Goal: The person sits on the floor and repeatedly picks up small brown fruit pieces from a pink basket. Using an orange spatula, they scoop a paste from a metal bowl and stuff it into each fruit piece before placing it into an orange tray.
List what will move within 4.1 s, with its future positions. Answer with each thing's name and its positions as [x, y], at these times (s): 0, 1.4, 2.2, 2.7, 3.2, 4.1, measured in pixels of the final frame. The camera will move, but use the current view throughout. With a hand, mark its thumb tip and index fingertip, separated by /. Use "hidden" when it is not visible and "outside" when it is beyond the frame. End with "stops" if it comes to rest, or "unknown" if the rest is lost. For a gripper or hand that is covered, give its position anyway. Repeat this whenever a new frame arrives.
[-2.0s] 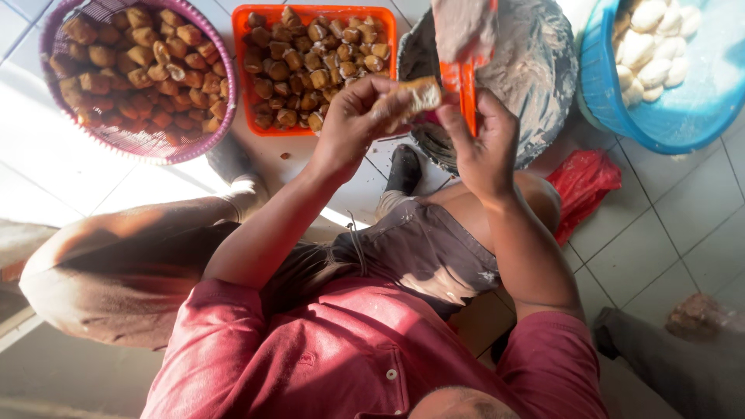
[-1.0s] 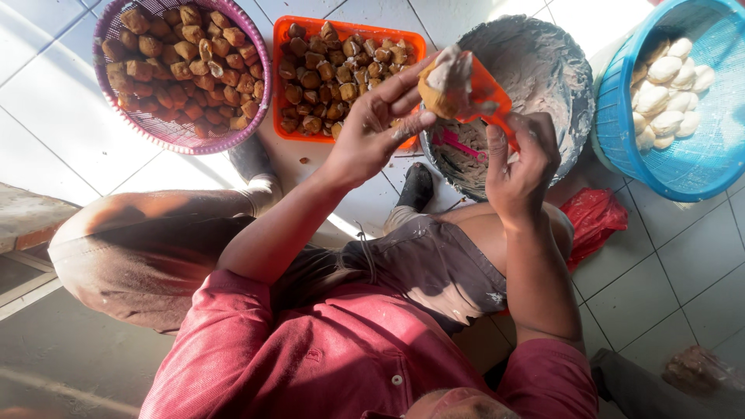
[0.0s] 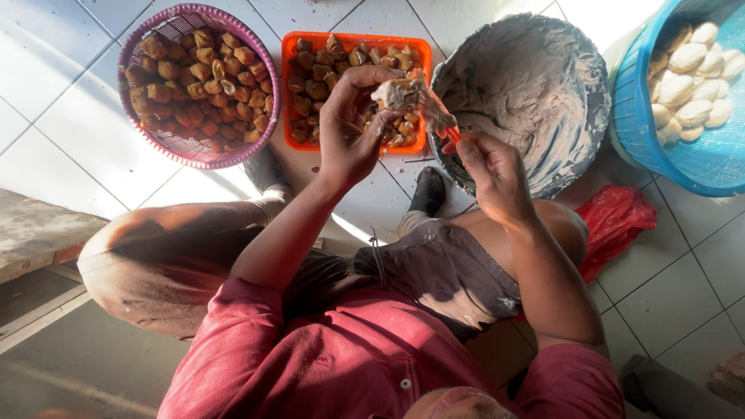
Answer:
orange spatula: [439, 116] [588, 138] [543, 122] [520, 115] [658, 119] [649, 105]
small brown fruit piece: [398, 94] [323, 135] [319, 139] [318, 137] hidden hidden
left hand: [403, 111]/[393, 78] [332, 133]/[324, 100] [324, 157]/[324, 127] [312, 140]/[312, 112] [221, 95]/[198, 83] [250, 62]/[251, 55]
right hand: [462, 144]/[447, 153] [593, 146]/[587, 143] unknown

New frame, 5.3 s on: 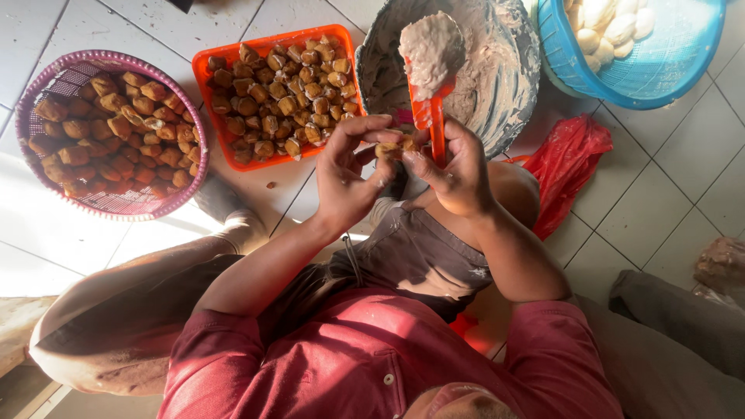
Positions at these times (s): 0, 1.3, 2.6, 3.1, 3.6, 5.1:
orange spatula: [432, 87] [427, 104] [411, 98] [394, 117] [445, 94] [446, 85]
small brown fruit piece: [396, 147] [367, 101] [327, 78] [344, 109] [305, 95] hidden
left hand: [395, 159]/[383, 123] [371, 110]/[371, 85] [328, 92]/[285, 30] [357, 115]/[295, 50] [314, 103]/[298, 79] [194, 90]/[188, 79]
right hand: [409, 159]/[417, 142] [446, 125]/[423, 136] [432, 128]/[429, 132] [418, 143]/[413, 141] [469, 119]/[441, 148] [459, 117]/[440, 142]

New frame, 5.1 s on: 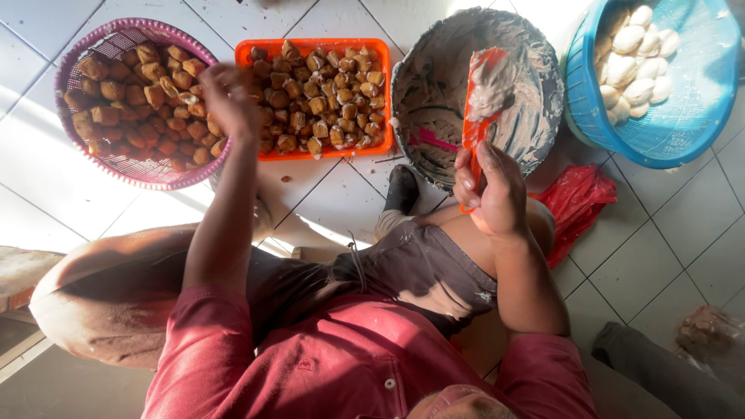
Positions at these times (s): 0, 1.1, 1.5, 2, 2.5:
orange spatula: [481, 111] [490, 105] [483, 106] [462, 119] [449, 114]
small brown fruit piece: hidden [429, 160] [432, 166] [420, 118] [415, 112]
left hand: [233, 75]/[229, 64] [412, 159]/[419, 131] [423, 167]/[431, 153] [402, 125]/[406, 116] [399, 124]/[406, 108]
right hand: [488, 142]/[465, 162] [445, 159]/[458, 149] [442, 160]/[454, 147] [478, 148]/[446, 162] [462, 146]/[457, 148]

